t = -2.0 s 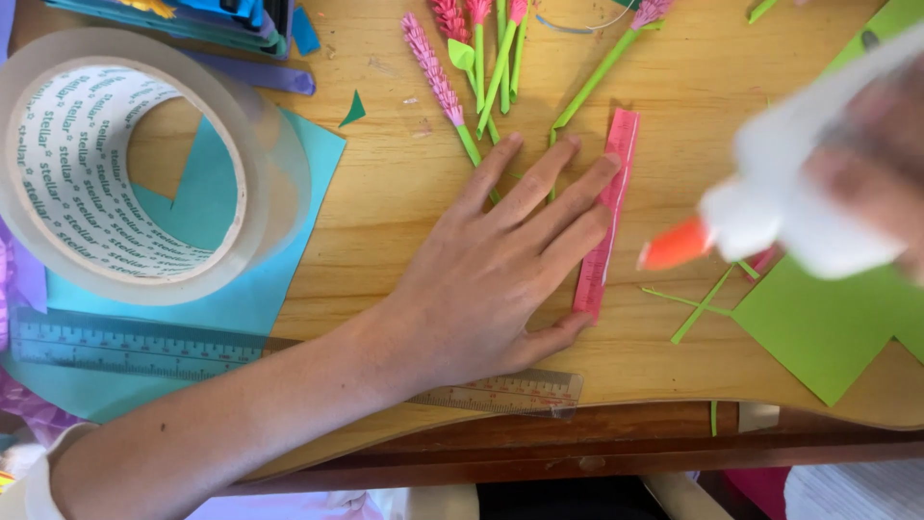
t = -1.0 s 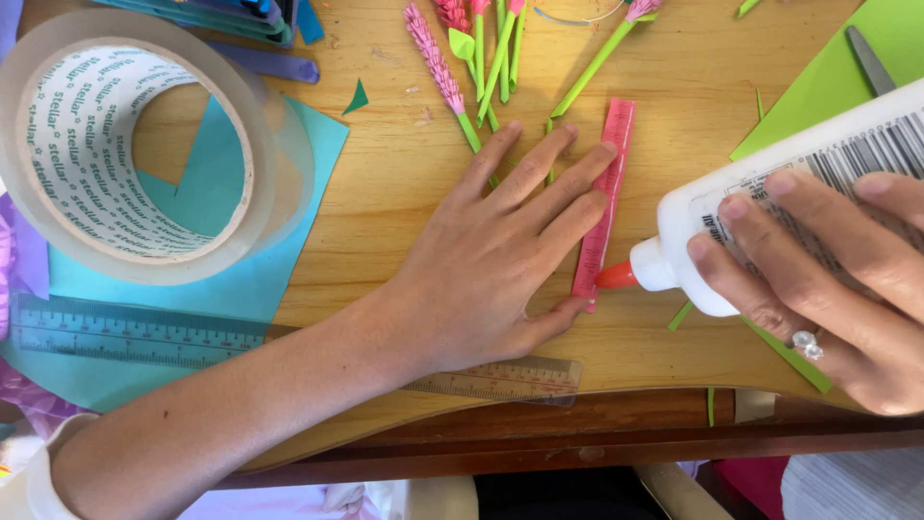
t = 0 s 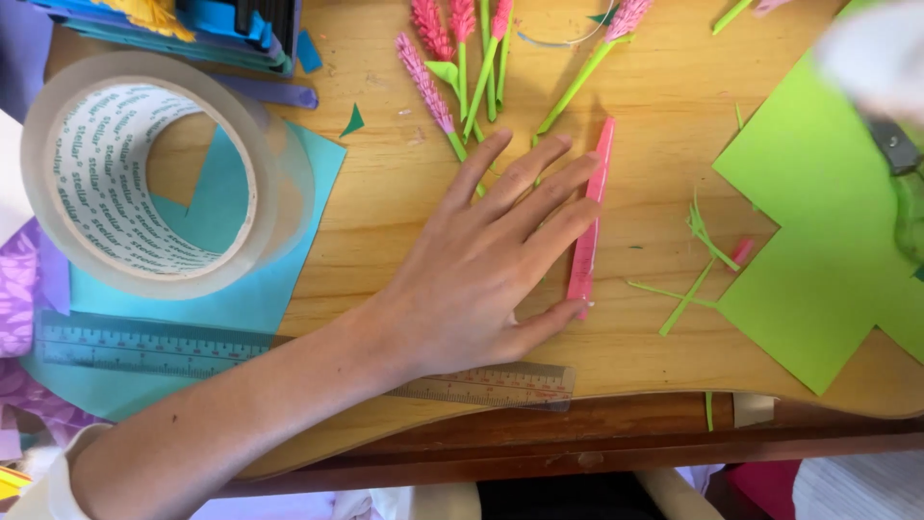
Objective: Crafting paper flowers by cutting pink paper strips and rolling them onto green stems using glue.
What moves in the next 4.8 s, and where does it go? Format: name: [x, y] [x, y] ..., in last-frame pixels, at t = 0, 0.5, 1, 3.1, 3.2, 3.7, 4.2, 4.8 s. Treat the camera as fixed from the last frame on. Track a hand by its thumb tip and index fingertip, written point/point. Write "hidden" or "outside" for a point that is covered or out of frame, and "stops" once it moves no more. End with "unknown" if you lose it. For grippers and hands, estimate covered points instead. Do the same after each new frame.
pink fringed paper strip: [593, 220] [598, 221] [598, 221] [598, 221] [598, 221] [595, 231] [538, 290] [542, 296]
left hand: [590, 302]/[597, 210] [576, 221]/[520, 246] [554, 182]/[516, 209] [502, 160]/[638, 131] [536, 189]/[632, 143] [527, 178]/[561, 169] [575, 238]/[599, 210] [584, 260]/[608, 230]

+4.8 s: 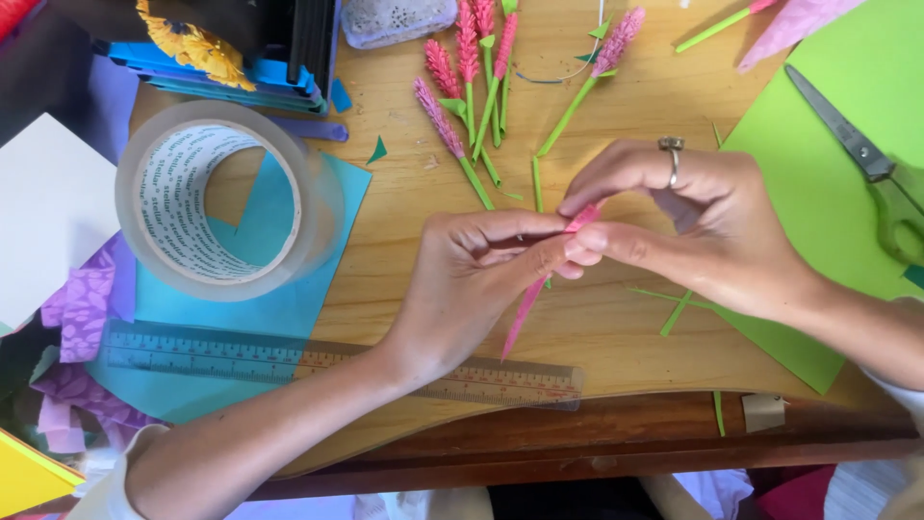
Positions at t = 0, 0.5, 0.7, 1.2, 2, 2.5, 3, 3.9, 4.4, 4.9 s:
pink fringed paper strip: [539, 285] [564, 265] [566, 263] [577, 233] [607, 202] [654, 155] [661, 148] [602, 229] [586, 242] [534, 209]
left hand: [574, 251]/[595, 227] [577, 255]/[593, 246] [577, 256]/[593, 243] [580, 250]/[591, 244] [587, 260]/[597, 264] [587, 269]/[595, 265] [592, 277]/[596, 276] [592, 268]/[598, 259] [586, 260]/[592, 258] [538, 198]/[546, 181]
right hand: [586, 238]/[570, 207] [598, 198]/[593, 204] [598, 220]/[580, 197] [592, 216]/[594, 208] [599, 205]/[597, 194] [632, 166]/[638, 158] [641, 159]/[651, 150] [612, 203]/[603, 203] [612, 212]/[595, 198] [610, 196]/[596, 169]

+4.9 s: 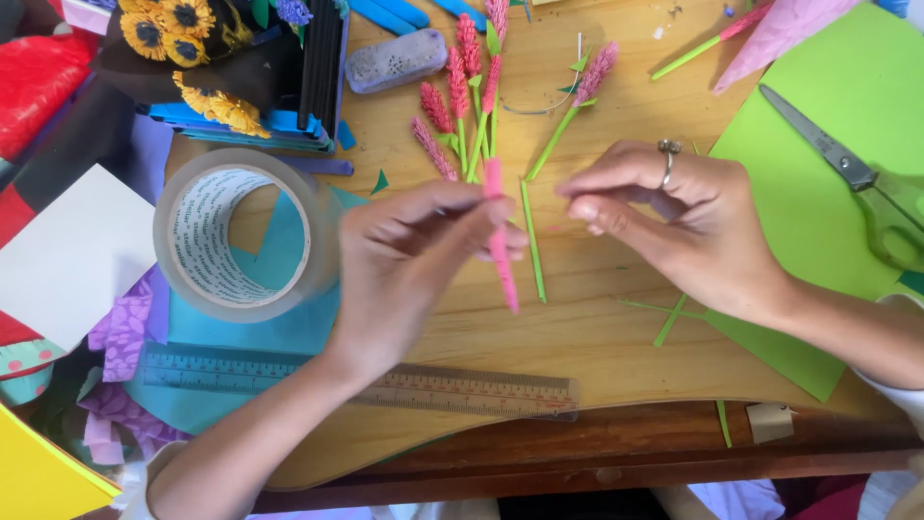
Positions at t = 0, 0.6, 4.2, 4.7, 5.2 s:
pink fringed paper strip: [498, 235] [495, 242] [489, 282] [490, 306] [493, 306]
green rolled paper stem: [533, 241] [537, 231] [580, 246] [578, 278] [577, 286]
left hand: [507, 225]/[515, 208] [500, 213]/[506, 191] [530, 233]/[534, 215] [536, 262]/[548, 233] [532, 262]/[552, 240]
right hand: [582, 218]/[567, 194] [542, 244]/[553, 248] [804, 71]/[781, 40] [677, 225]/[553, 235] [675, 179]/[576, 213]

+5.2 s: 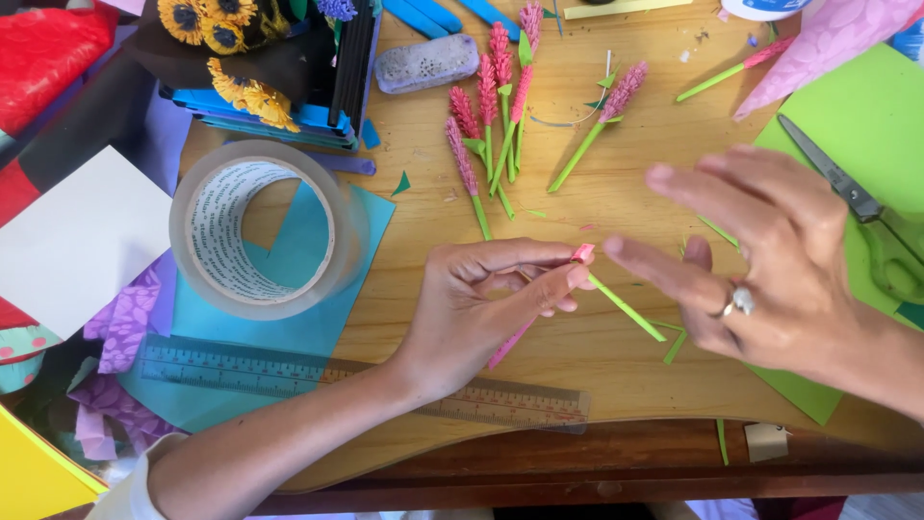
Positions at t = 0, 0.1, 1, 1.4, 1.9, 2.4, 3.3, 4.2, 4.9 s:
pink fringed paper strip: [527, 319] [529, 317] [540, 301] [539, 307] [519, 309] [527, 307] [541, 304] [541, 316] [537, 312]
green rolled paper stem: [624, 306] [624, 305] [637, 257] [643, 258] [643, 267] [643, 269] hidden [655, 265] [645, 260]
left hand: [572, 279]/[589, 257] [571, 276]/[587, 255] [568, 272]/[584, 241] [570, 272]/[585, 242] [554, 259]/[572, 235] [561, 258]/[571, 241] [560, 259]/[578, 253] [573, 276]/[583, 243] [566, 267]/[579, 241]
right hand: [714, 205]/[619, 233] [663, 212]/[596, 253] [613, 276]/[631, 235] [608, 274]/[621, 231] [585, 269]/[618, 240] [582, 269]/[609, 236] [602, 276]/[607, 275] [586, 262]/[622, 228] [578, 256]/[599, 233]

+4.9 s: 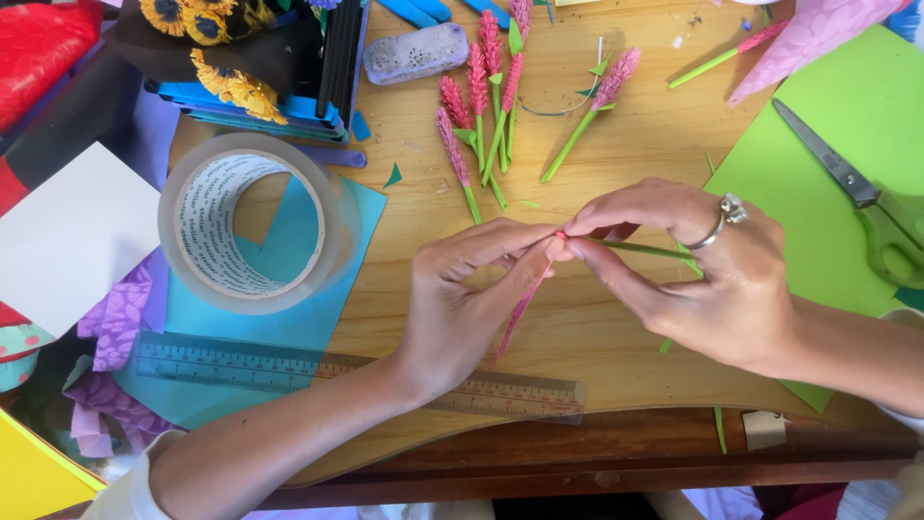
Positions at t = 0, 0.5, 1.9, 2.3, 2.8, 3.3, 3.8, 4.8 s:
pink fringed paper strip: [525, 300] [535, 295] [546, 286] [556, 293] [628, 172] [630, 237] [631, 247] [631, 247]
green rolled paper stem: [635, 247] [635, 249] [626, 256] [629, 252] [707, 114] [675, 165] stops
left hand: [556, 256]/[569, 230] [558, 252]/[569, 238] [552, 245]/[562, 234] [560, 250]/[563, 236] [572, 272]/[573, 261] [577, 266]/[570, 266] [576, 264]/[568, 264] [577, 270]/[591, 245]
right hand: [568, 245]/[588, 220] [574, 238]/[589, 217] [576, 254]/[599, 222] [569, 252]/[597, 217] [646, 104]/[685, 54] [640, 176]/[632, 138] [657, 190]/[654, 138] [883, 318]/[850, 343]

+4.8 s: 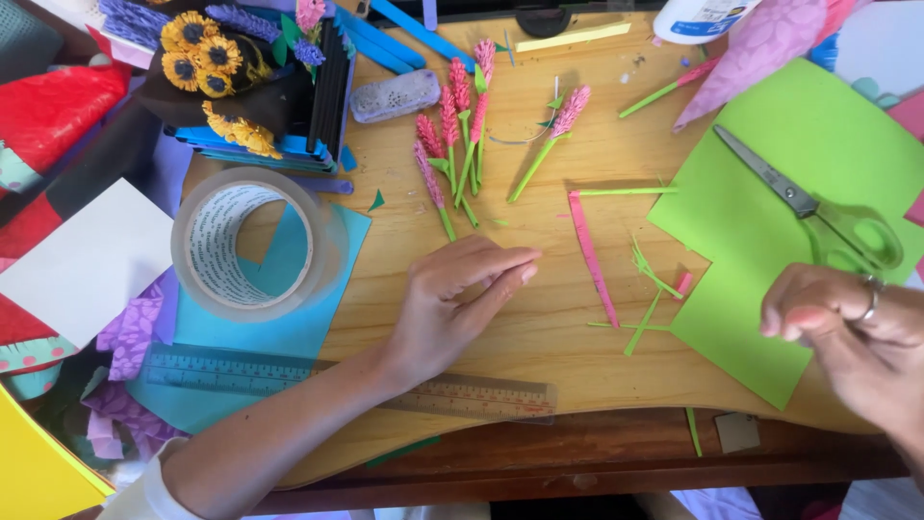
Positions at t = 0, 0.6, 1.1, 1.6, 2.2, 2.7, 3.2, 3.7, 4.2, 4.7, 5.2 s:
pink fringed paper strip: [591, 259] [591, 259] [591, 259] [583, 207] [573, 139] [570, 144] [569, 146] [544, 163] [542, 165] [540, 164] [556, 168]
green rolled paper stem: [625, 191] [625, 191] [625, 191] [629, 147] [588, 133] [592, 130] [591, 132] [623, 136] [627, 138] stops
left hand: [531, 275]/[540, 252] [547, 290]/[546, 284] [544, 282]/[545, 276] [564, 191]/[559, 145] [569, 144]/[579, 110] [572, 152]/[580, 120] [574, 153]/[582, 127] [576, 148]/[581, 130] [575, 146]/[585, 130] [575, 142]/[580, 132] [579, 158]/[582, 131]
right hand: [807, 311]/[787, 337] [709, 213]/[714, 198] [629, 176]/[591, 141] [581, 150]/[568, 133] [602, 138]/[590, 107] [603, 131]/[590, 112] [600, 128]/[589, 113] [590, 140]/[588, 124] stops

